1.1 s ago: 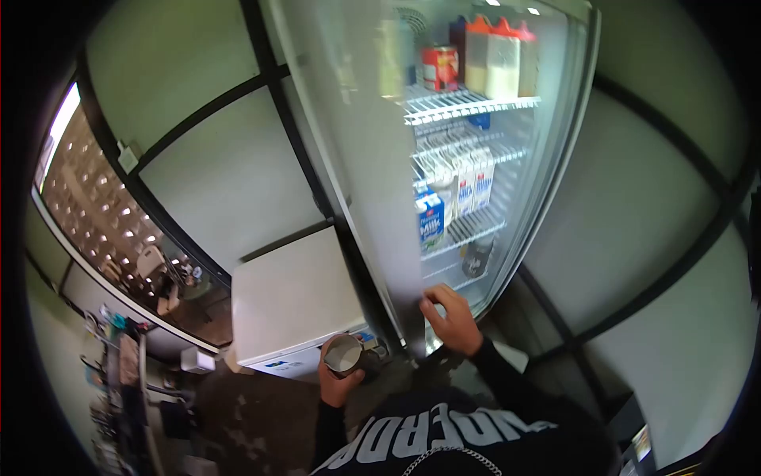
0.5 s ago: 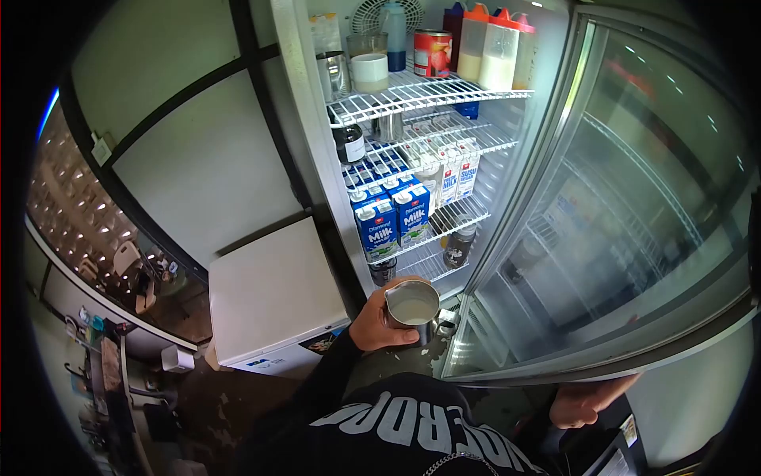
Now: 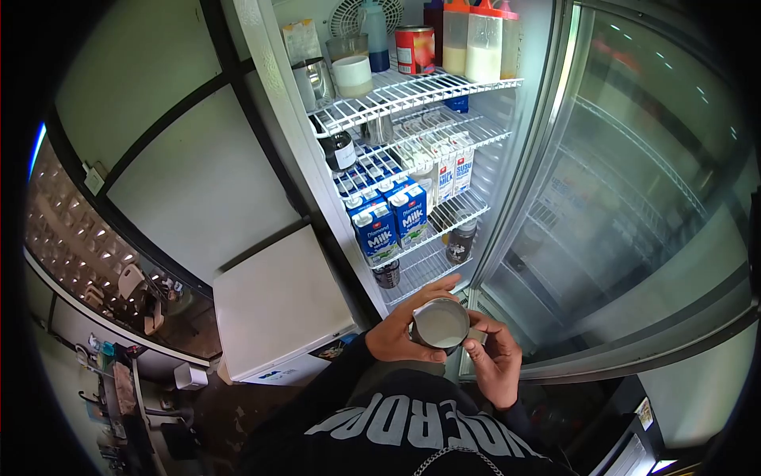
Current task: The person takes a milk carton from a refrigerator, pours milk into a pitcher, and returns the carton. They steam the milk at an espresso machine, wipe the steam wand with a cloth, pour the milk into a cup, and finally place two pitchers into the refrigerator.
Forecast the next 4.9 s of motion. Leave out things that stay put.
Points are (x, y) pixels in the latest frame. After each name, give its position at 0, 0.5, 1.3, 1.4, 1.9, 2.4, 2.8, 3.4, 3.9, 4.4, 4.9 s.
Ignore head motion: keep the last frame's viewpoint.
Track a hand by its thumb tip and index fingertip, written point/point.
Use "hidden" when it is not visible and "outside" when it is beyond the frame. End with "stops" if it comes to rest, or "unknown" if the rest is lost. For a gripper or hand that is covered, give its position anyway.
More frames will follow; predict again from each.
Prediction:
larger steel milk pitcher: (440, 325) (472, 342) (507, 322) (515, 312) (393, 320) (311, 291) (268, 293) (314, 313) (341, 324) (358, 330) (367, 306)
small steel milk pitcher: (378, 130) (392, 125) (434, 173) (432, 222) (378, 330) (323, 323) (281, 318) hidden hidden hidden (351, 338)
left hand: (442, 367)/(457, 296) (415, 122)/(373, 105) (455, 196)/(431, 156) (450, 247)/(431, 198) (403, 348)/(390, 304) (366, 340)/(344, 290) (334, 332)/(306, 276) (343, 362)/(321, 319) (350, 362)/(326, 309) (368, 365)/(353, 316) (381, 351)/(363, 303)
right hand: (461, 346)/(470, 326) (498, 345)/(496, 337) (533, 329)/(534, 320) (543, 319)/(544, 310) (414, 317)/(411, 305) (328, 322)/(308, 315) (286, 323)/(264, 312) (295, 364)/(270, 342) (316, 347)/(325, 287) (344, 355)/(366, 296) (359, 343)/(374, 276)

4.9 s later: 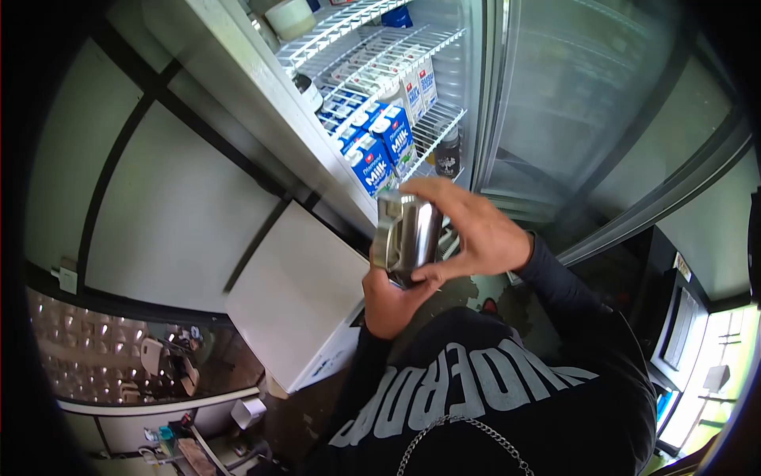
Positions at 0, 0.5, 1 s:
larger steel milk pitcher: (407, 232) (439, 189) (490, 173)
small steel milk pitcher: (402, 277) (444, 241) (473, 230)
left hand: (437, 279)/(396, 236) (477, 242)/(434, 201) (502, 236)/(443, 172)
right hand: (421, 273)/(411, 186) (457, 234)/(442, 144) (497, 229)/(503, 137)

